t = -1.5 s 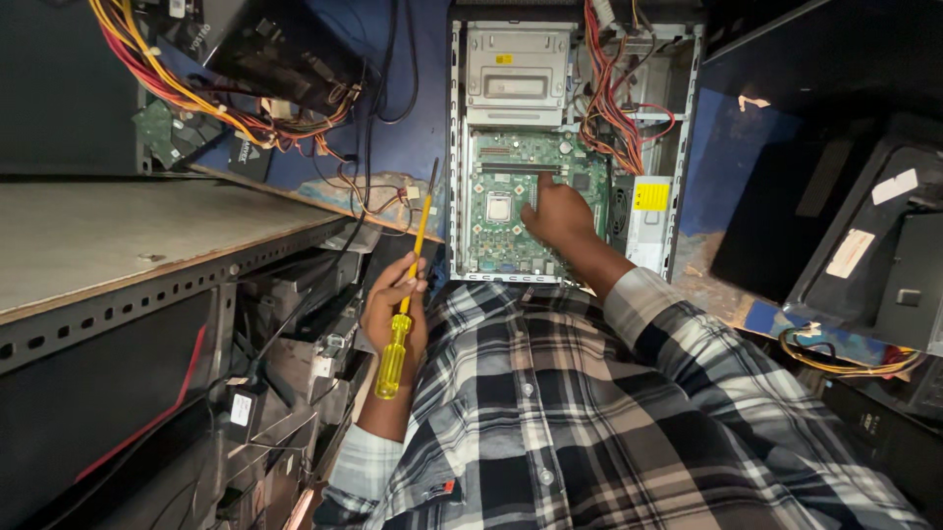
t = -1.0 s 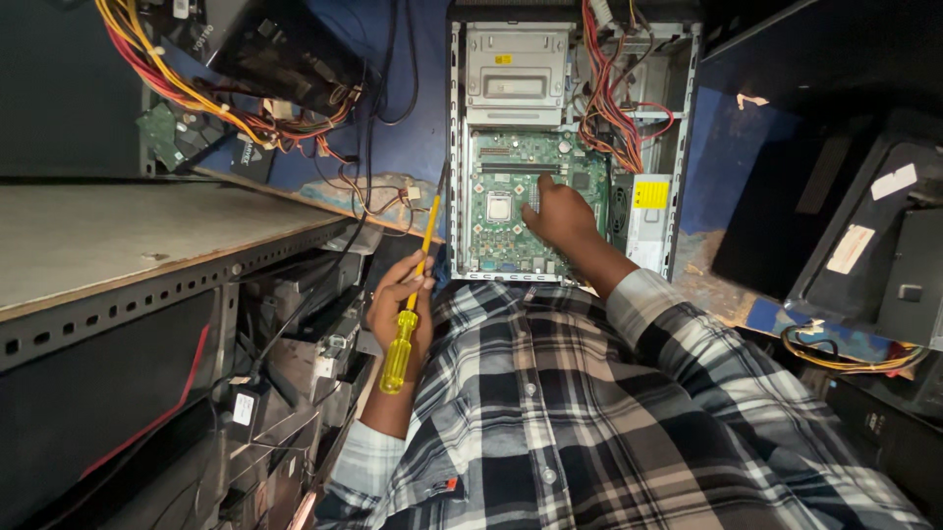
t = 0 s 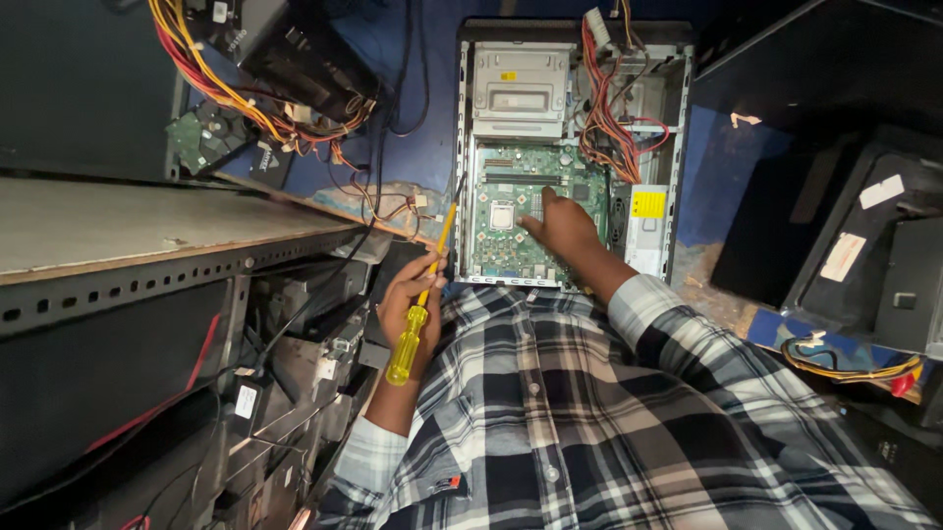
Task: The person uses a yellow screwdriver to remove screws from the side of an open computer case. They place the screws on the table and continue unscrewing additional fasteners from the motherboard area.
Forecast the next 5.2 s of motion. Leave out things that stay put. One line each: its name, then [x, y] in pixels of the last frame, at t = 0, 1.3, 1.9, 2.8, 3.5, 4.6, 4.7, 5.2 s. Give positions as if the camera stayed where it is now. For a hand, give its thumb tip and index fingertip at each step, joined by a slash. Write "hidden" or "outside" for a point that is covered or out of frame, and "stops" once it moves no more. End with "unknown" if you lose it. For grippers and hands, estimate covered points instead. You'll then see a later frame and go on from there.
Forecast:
long yellow screwdriver: [426, 286] [621, 192] outside [649, 219] [602, 207] [573, 270] [574, 272] [583, 276]
left hand: [440, 277]/[432, 281] [650, 278]/[698, 263] [540, 255]/[540, 230] [589, 280]/[598, 264] [562, 277]/[572, 264] [477, 211]/[484, 196] [478, 212]/[486, 198] [485, 216]/[494, 205]
right hand: [519, 221]/[547, 198] [630, 282]/[626, 258] outside [603, 275]/[599, 272] [592, 289]/[592, 280] [619, 321]/[611, 304] [621, 322]/[612, 306] [631, 327]/[620, 311]

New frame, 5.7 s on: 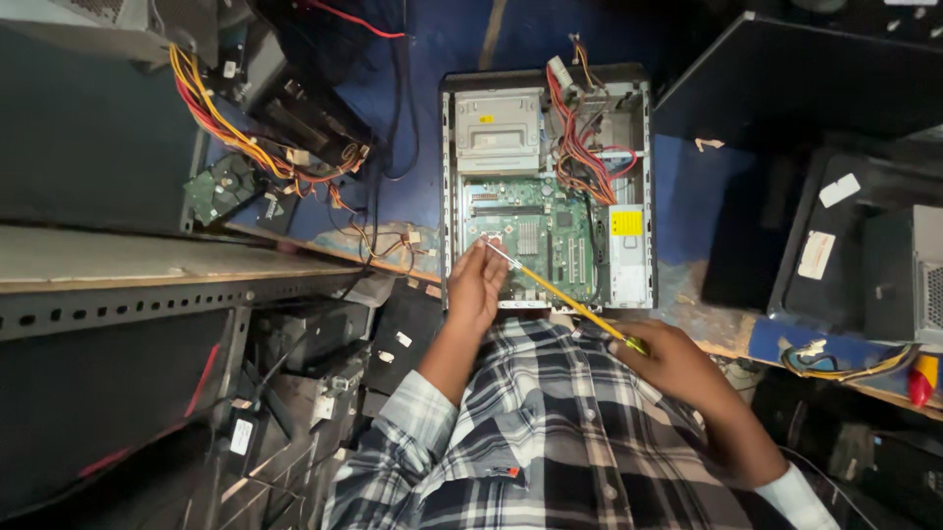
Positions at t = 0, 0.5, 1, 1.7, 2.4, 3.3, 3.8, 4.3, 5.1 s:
long yellow screwdriver: [567, 299] [565, 254] [538, 213] [531, 204] [459, 100] [474, 122] [468, 123] [451, 127] [467, 125]
left hand: [481, 246]/[486, 238] [496, 206]/[490, 198] [488, 183]/[482, 180] [487, 180]/[482, 176] [481, 155]/[458, 131] [476, 135]/[467, 115] [479, 139]/[476, 125] [470, 135]/[464, 117] [475, 147]/[468, 126]
right hand: [616, 349]/[610, 329] [595, 290]/[595, 271] [565, 238]/[556, 221] [542, 219]/[534, 206] [455, 84]/[438, 76] [450, 127]/[486, 102] [442, 131]/[466, 110] [453, 141]/[464, 123] [451, 130]/[496, 124]

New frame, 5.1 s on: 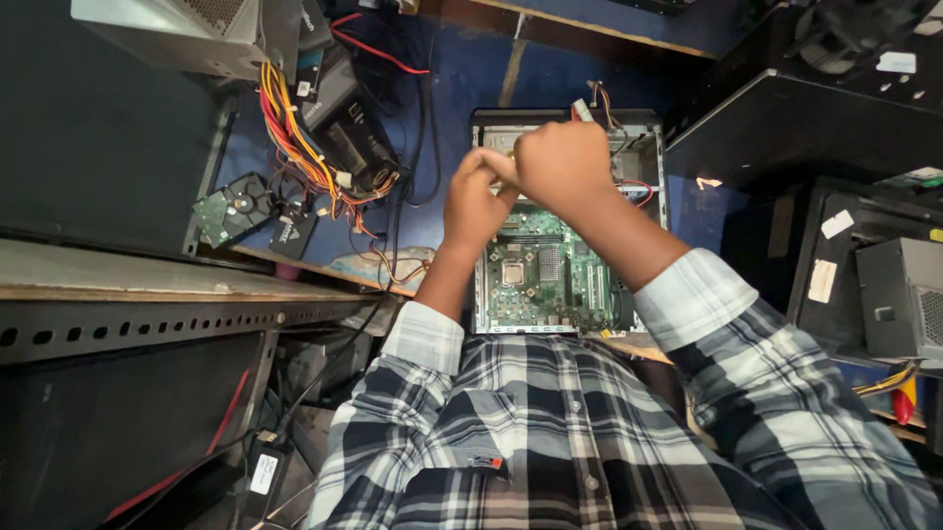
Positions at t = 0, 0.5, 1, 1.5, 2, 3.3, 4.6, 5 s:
long yellow screwdriver: [511, 158] [506, 161] [498, 172] [548, 213] [642, 393] [623, 406] stops
left hand: [517, 178]/[514, 158] [517, 176]/[509, 170] [502, 176]/[501, 166] [527, 218]/[530, 206] [635, 383]/[653, 383] [629, 361]/[627, 346] stops
right hand: [496, 161]/[537, 157] [512, 156]/[528, 154] [511, 172]/[516, 158] [574, 239]/[582, 222] [633, 431]/[631, 422] [632, 454]/[617, 477] stops

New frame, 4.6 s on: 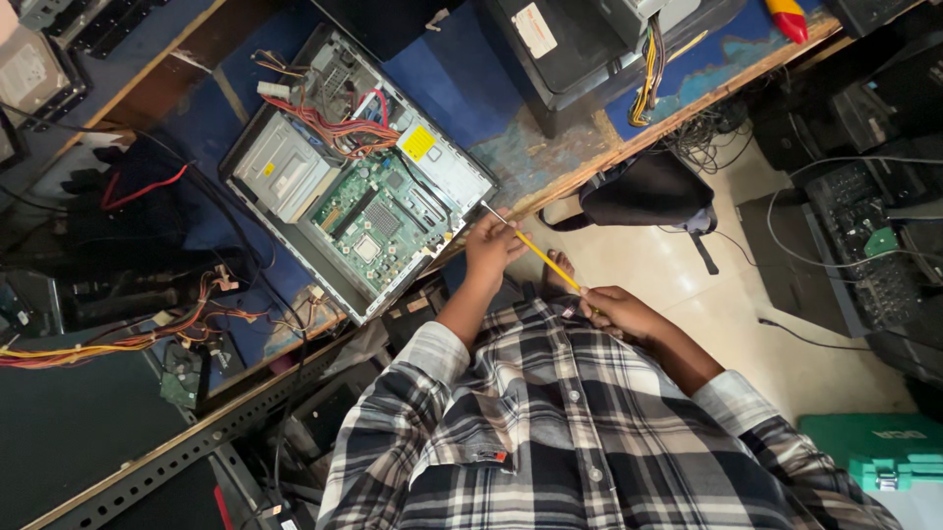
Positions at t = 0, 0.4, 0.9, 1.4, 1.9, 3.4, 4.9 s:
long yellow screwdriver: [544, 258] [544, 258] [555, 269] [550, 268] [550, 265] [546, 266] [554, 277]
left hand: [514, 220]/[511, 205] [515, 218]/[512, 203] [515, 212]/[511, 199] [462, 219]/[460, 183] [461, 222]/[462, 171] [530, 230]/[535, 224] [521, 223]/[522, 202]
right hand: [582, 286]/[587, 314] [581, 286]/[587, 314] [592, 286]/[584, 315] [594, 295]/[592, 327] [588, 307]/[597, 303] [582, 329]/[588, 309] [584, 331]/[581, 335]

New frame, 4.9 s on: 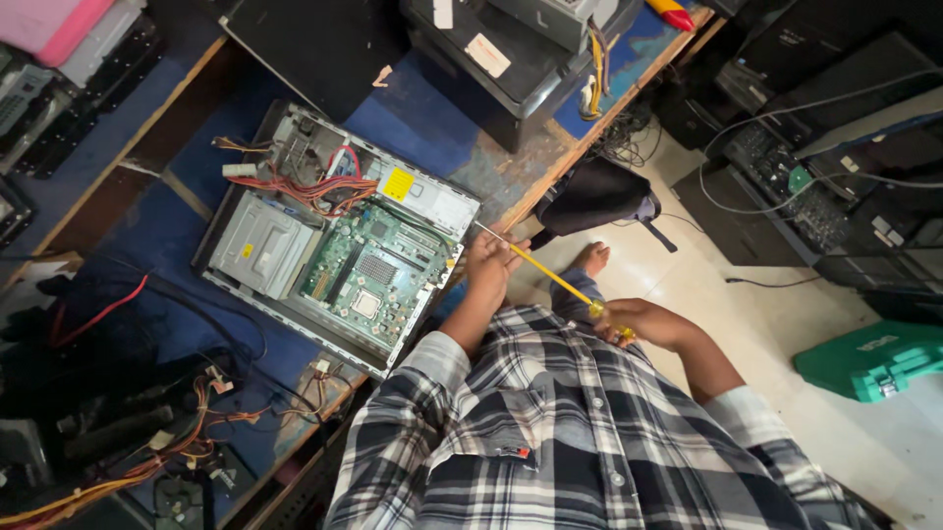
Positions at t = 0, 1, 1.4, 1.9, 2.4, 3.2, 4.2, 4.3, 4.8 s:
long yellow screwdriver: [554, 277] [558, 274] [604, 274] [613, 269] [553, 274] stops
left hand: [509, 236]/[503, 217] [479, 217]/[487, 216] [513, 179]/[516, 179] [530, 183]/[532, 183] [519, 230]/[519, 225] stops
right hand: [599, 319]/[596, 325] [614, 326]/[608, 305] [648, 327]/[645, 312] [651, 322]/[647, 306] [590, 308]/[586, 318] stops

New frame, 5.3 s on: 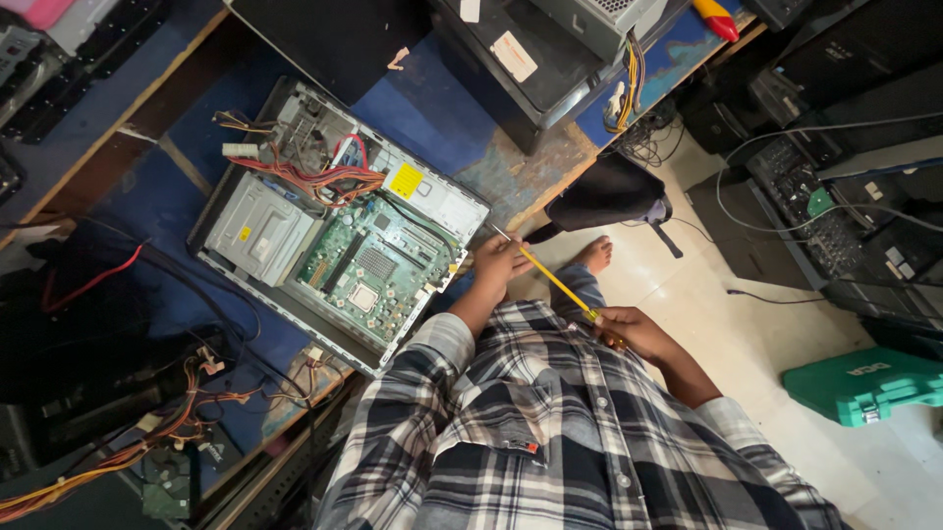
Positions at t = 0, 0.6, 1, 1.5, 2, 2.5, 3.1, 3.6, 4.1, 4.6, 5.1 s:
long yellow screwdriver: [556, 278] [556, 278] [554, 277] [558, 282] [548, 275] [553, 273] [546, 267] [542, 263] [545, 273] [550, 271] [549, 264]
left hand: [522, 231]/[524, 228] [524, 231]/[527, 228] [522, 232]/[525, 229] [523, 229]/[522, 237] [521, 226]/[523, 225] [512, 241]/[505, 227] [466, 230]/[393, 153] [466, 226]/[393, 150] stops
right hand: [589, 316]/[585, 331] [593, 314]/[587, 326] [592, 315]/[582, 322] [600, 307]/[576, 322] [590, 305]/[575, 322] [591, 300]/[580, 308] [583, 294]/[602, 315] [578, 295]/[599, 295] [574, 321]/[584, 326] [593, 313]/[595, 295] [587, 301]/[600, 305]

